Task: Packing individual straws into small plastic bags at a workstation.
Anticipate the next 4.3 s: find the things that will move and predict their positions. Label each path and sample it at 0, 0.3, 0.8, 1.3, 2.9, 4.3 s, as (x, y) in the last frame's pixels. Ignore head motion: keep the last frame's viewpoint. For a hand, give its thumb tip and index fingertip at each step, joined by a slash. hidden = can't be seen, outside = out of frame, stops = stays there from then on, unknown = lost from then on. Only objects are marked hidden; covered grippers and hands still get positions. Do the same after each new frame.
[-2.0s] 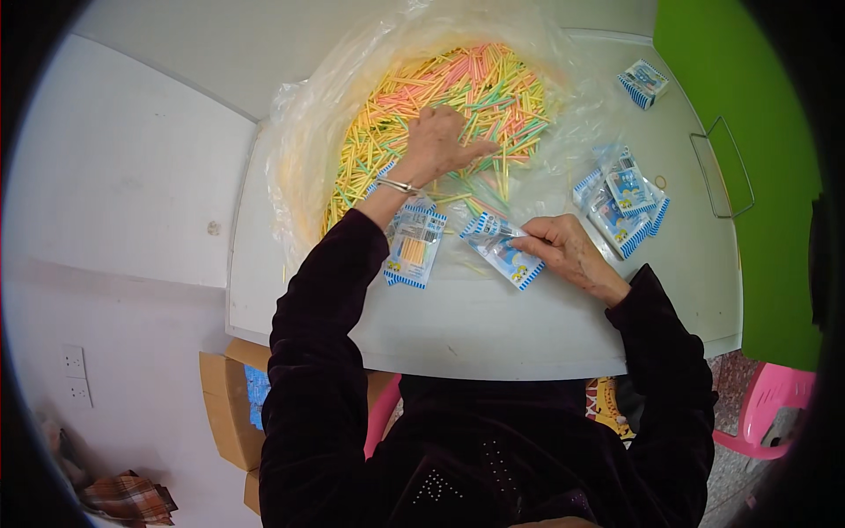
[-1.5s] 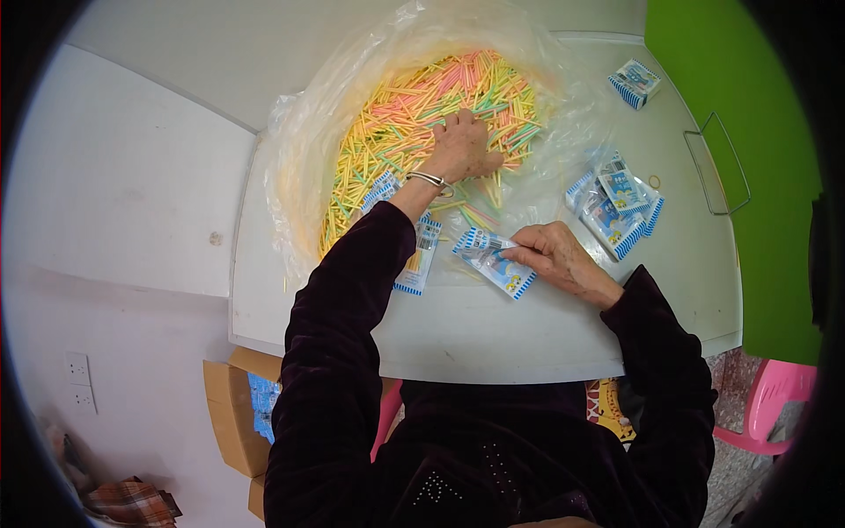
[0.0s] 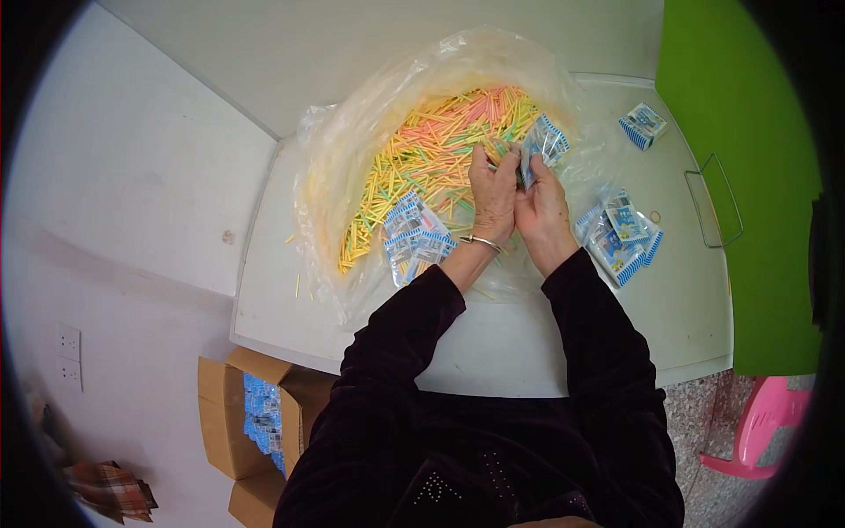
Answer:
blue-striped small plastic bag: (541, 149) (538, 148) (539, 140) (533, 184) (520, 212) (432, 285)
bunch of colored straws: (499, 153) (501, 152) (481, 151) (465, 131) (519, 219) (427, 291)
left hand: (516, 147)/(510, 151) (512, 145)/(510, 154) (469, 126)/(480, 134) (433, 100)/(459, 110) (527, 186)/(523, 168) (573, 198)/(571, 185)
right hand: (537, 153)/(525, 147) (537, 152)/(528, 148) (545, 146)/(539, 141) (539, 190)/(529, 192) (521, 225)/(511, 217) (590, 219)/(588, 213)

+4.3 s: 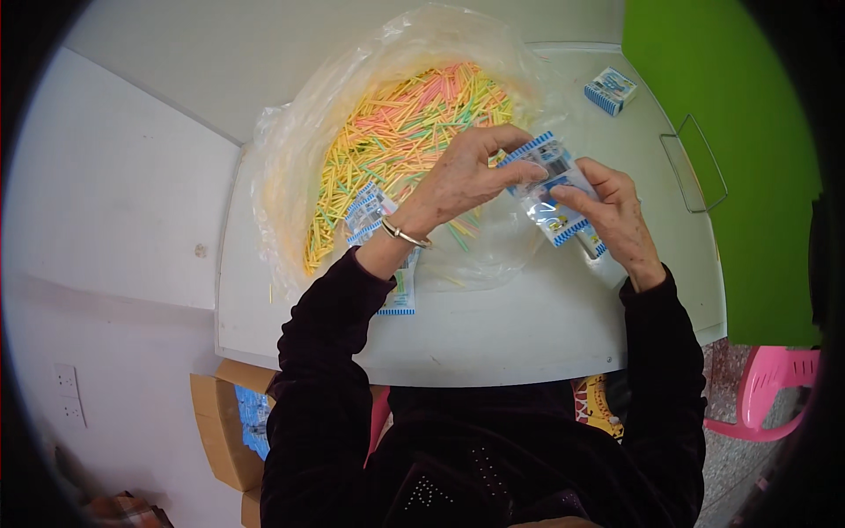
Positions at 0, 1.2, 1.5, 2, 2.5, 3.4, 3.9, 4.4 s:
blue-striped small plastic bag: (548, 187) (490, 303) stops
blue-striped small plastic bag: hidden (513, 233) (515, 229) (498, 226) (494, 227) (490, 132) (491, 124) (489, 121)
bunch of colored straws: hidden hidden hidden hidden hidden (422, 113) (443, 130) (428, 124)
left hand: (536, 173)/(534, 159) (505, 205)/(502, 202) (505, 202)/(499, 200) (425, 142)/(418, 130) (411, 135)/(414, 121) (420, 98)/(433, 105) (464, 120)/(458, 120) (423, 106)/(436, 112)
right hand: (558, 193)/(556, 187) (516, 218)/(516, 227) (514, 218)/(513, 229) (509, 223)/(516, 240) (506, 225)/(525, 243) (496, 133)/(480, 139) (490, 127)/(474, 121) (492, 122)/(480, 116)

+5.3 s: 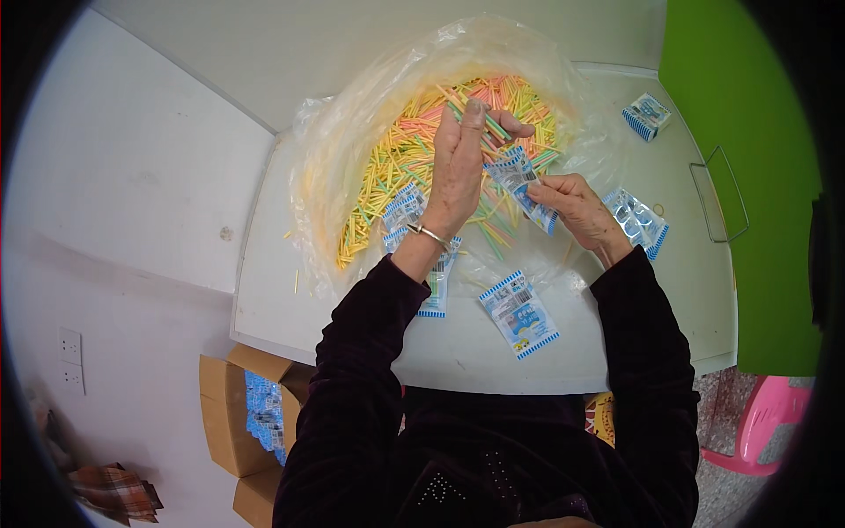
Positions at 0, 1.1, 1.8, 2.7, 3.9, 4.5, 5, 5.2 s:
blue-striped small plastic bag: (524, 189) (522, 193) (521, 188) (423, 282) stops
blue-striped small plastic bag: hidden hidden (633, 224) (616, 230) (525, 240) (527, 234) (512, 249) (518, 256)
bunch of colored straws: (481, 121) (509, 169) (521, 196) (419, 286) stops
left hand: (476, 101)/(500, 118) (504, 144)/(515, 136) (519, 173)/(518, 136) (459, 232)/(461, 206) (513, 214)/(515, 209) (528, 192)/(523, 187) (541, 162)/(530, 140) (545, 152)/(533, 131)
right hand: (532, 192)/(518, 197) (530, 190)/(517, 196) (525, 195)/(512, 195) (620, 230)/(634, 222) (531, 232)/(534, 239) (533, 236)/(543, 246) (521, 251)/(538, 257) (520, 253)/(538, 257)

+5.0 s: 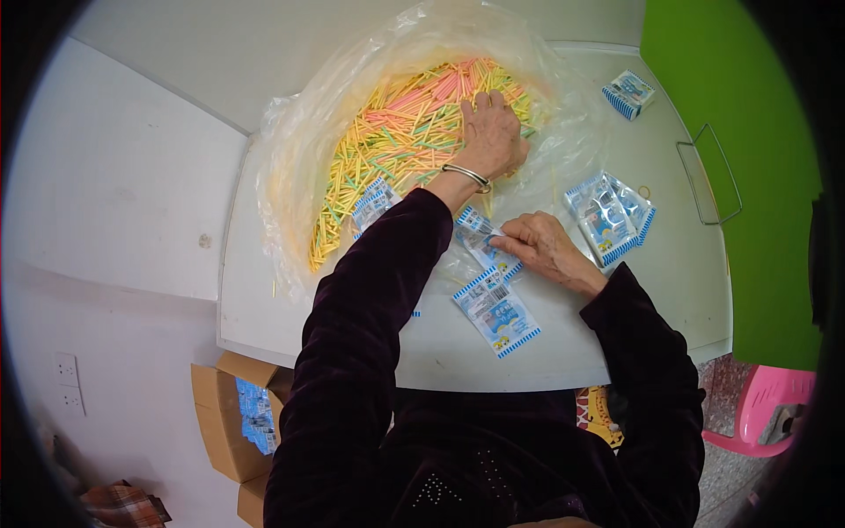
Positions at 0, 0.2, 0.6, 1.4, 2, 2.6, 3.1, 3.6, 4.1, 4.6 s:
blue-striped small plastic bag: (486, 242) (493, 248) (488, 243) (510, 98) (453, 118) (506, 145) (503, 189) (504, 194) (506, 201) (506, 203)
bunch of colored straws: hidden hidden hidden (468, 155) (476, 181) (435, 127) (434, 116) (443, 124) (454, 137) (466, 148)
left hand: (517, 146)/(503, 124) (520, 135)/(507, 115) (500, 128)/(497, 120) (477, 142)/(482, 160) (484, 155)/(497, 169) (448, 114)/(462, 133) (437, 85)/(469, 112) (445, 97)/(477, 119) (460, 109)/(502, 134) (483, 143)/(512, 155)
right hand: (497, 243)/(516, 247) (496, 244)/(516, 247) (495, 245)/(515, 248) (519, 104)/(505, 103) (466, 117)/(455, 120) (520, 147)/(510, 147) (512, 186)/(502, 187) (507, 189)/(498, 198) (509, 195)/(500, 210) (508, 194)/(496, 199)

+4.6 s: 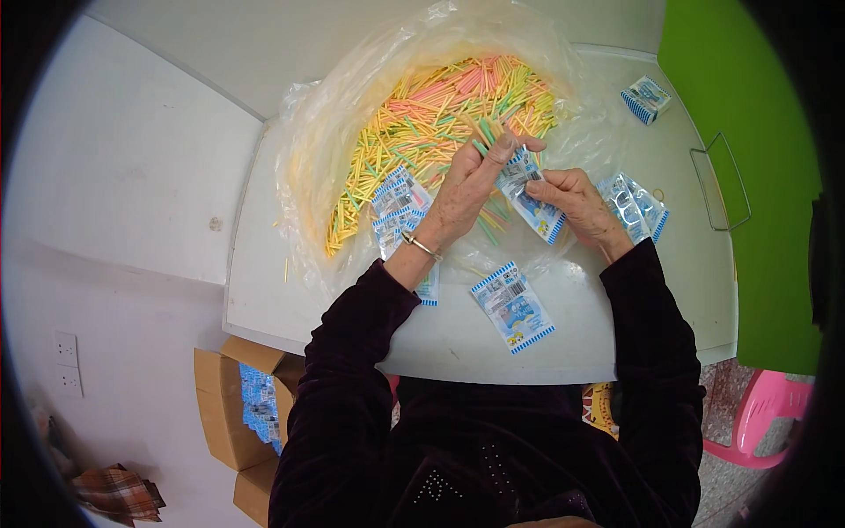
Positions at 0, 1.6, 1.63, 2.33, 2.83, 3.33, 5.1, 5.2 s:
blue-striped small plastic bag: (512, 308) (512, 308) (512, 308) (512, 308) (512, 308) (512, 308) (494, 291) (495, 291)
blue-striped small plastic bag: (531, 195) (512, 187) (513, 190) (483, 214) (470, 233) hidden (417, 264) (417, 264)
bunch of colored straws: (492, 140) (513, 194) (513, 197) (486, 220) (471, 241) hidden (416, 268) (416, 268)
left hand: (510, 136)/(536, 150) (525, 169)/(523, 148) (526, 172)/(525, 150) (497, 203)/(497, 179) (478, 222)/(479, 198) (493, 280)/(492, 244) (487, 186)/(519, 185) (488, 191)/(512, 190)
right hand: (530, 188)/(517, 193) (518, 198)/(510, 202) (518, 201)/(511, 205) (491, 235)/(482, 236) (481, 257)/(473, 253) (515, 193)/(508, 204) (502, 284)/(522, 278) (501, 285)/(520, 278)

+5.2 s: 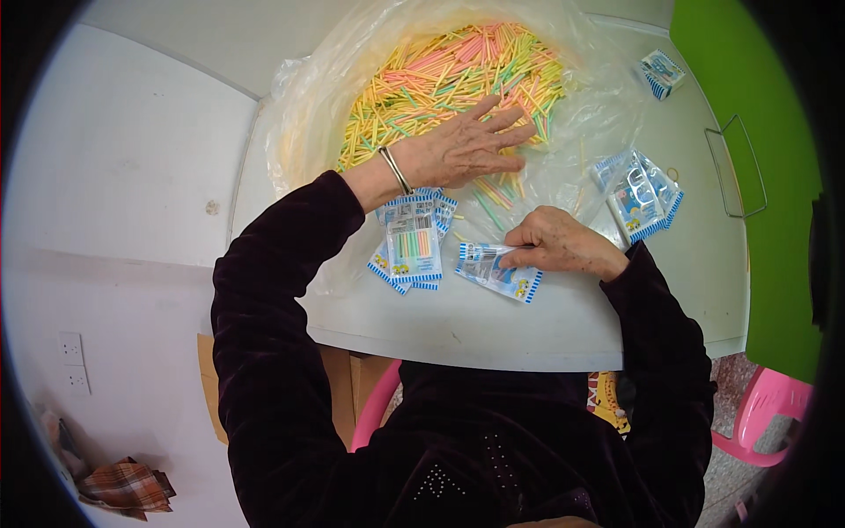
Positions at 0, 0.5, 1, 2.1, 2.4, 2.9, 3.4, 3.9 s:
blue-striped small plastic bag: (499, 271) (500, 274) (499, 274) (500, 272) (499, 270) (538, 103) (534, 81) (537, 84)
bunch of colored straws: hidden hidden hidden hidden (515, 94) (458, 77) (480, 91) (486, 90)
left hand: (492, 163)/(518, 163) (476, 156)/(482, 146) (510, 138)/(524, 124) (517, 126)/(520, 107) (511, 118)/(515, 109) (450, 50)/(461, 58) (476, 64)/(481, 74) (500, 77)/(490, 74)
right hand: (506, 264)/(526, 257) (508, 267)/(530, 261) (506, 268)/(530, 262) (505, 267)/(534, 258) (504, 263)/(530, 256) (539, 107)/(523, 104) (529, 84)/(509, 75) (533, 86)/(515, 79)

